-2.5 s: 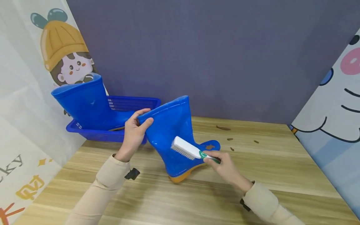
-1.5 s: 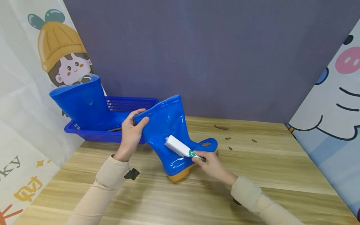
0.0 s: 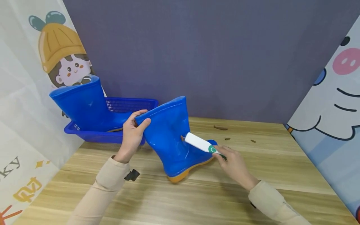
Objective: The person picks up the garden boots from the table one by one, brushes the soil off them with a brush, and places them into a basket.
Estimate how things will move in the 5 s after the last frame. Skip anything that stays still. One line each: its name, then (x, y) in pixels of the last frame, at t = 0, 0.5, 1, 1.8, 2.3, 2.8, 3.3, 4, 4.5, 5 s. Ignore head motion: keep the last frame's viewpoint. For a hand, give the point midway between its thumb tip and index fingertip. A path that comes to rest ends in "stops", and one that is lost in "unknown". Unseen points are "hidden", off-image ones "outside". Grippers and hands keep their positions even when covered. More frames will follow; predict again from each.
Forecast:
blue rubber boot: (173, 139) (173, 138) (174, 138) (180, 132) stops
white brush with green handle: (204, 145) (218, 148) (206, 140) (224, 136) (227, 141) (227, 142) (223, 144) (216, 148) (212, 151) (194, 147)
left hand: (149, 114) (149, 114) (150, 114) (163, 100) (160, 106) (186, 103) (180, 100) (187, 103) stops
right hand: (215, 152) (228, 155) (216, 148) (231, 147) (236, 151) (235, 152) (231, 153) (224, 156) (221, 158) (204, 150)

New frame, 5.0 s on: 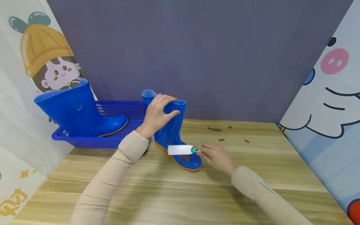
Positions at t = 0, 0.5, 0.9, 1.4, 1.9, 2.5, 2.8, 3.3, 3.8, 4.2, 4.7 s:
white brush with green handle: (187, 150) (190, 152) (195, 155) (203, 159) (188, 149) (198, 157) (204, 159) (218, 161) (197, 153) (204, 156) (223, 159)
right hand: (198, 152) (200, 154) (205, 158) (213, 161) (198, 152) (207, 160) (214, 163) (228, 165) (208, 157) (214, 160) (233, 163)

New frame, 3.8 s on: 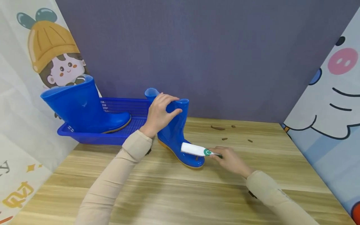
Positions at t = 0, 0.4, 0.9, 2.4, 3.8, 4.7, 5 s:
blue rubber boot: (174, 134) (174, 134) (174, 133) (178, 136) (183, 133) (189, 130) (195, 133)
white brush with green handle: (200, 151) (208, 155) (227, 158) (223, 158) (224, 158) (219, 155) (217, 155)
left hand: (181, 104) (182, 104) (181, 104) (187, 103) (174, 101) (191, 98) (195, 103)
right hand: (211, 155) (217, 159) (236, 163) (233, 163) (236, 162) (230, 160) (228, 160)

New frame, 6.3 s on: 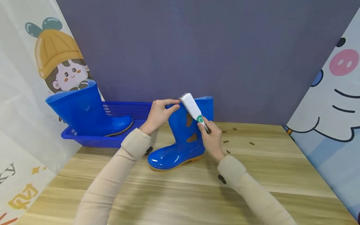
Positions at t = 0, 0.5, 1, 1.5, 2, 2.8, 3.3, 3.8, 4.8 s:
white brush with green handle: (196, 112) (197, 119) (201, 125) (208, 128) (200, 119) (203, 128) (206, 131) (208, 132) (198, 125)
right hand: (202, 121) (203, 126) (207, 132) (215, 135) (206, 127) (210, 136) (213, 139) (216, 141) (205, 134)

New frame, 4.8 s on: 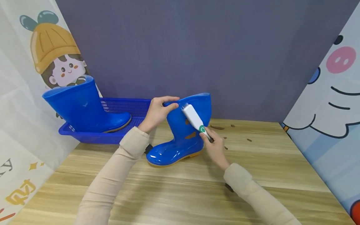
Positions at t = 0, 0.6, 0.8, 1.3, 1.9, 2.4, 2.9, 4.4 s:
white brush with green handle: (197, 122) (202, 131) (204, 132) (215, 135) (207, 120) (208, 120) (219, 131) (193, 127)
left hand: (180, 101) (180, 100) (180, 101) (180, 101) (180, 101) (180, 101) (179, 100) (171, 102)
right hand: (203, 130) (209, 138) (212, 140) (222, 143) (215, 128) (216, 128) (226, 139) (202, 135)

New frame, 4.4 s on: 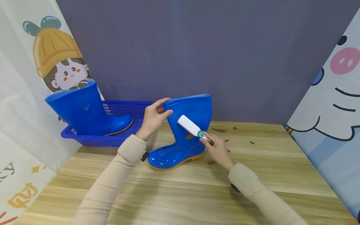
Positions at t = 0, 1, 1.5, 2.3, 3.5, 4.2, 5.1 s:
white brush with green handle: (195, 129) (209, 142) (220, 141) (200, 136) (205, 141) (221, 144) (227, 138)
right hand: (203, 137) (219, 149) (228, 147) (209, 142) (216, 148) (231, 150) (238, 145)

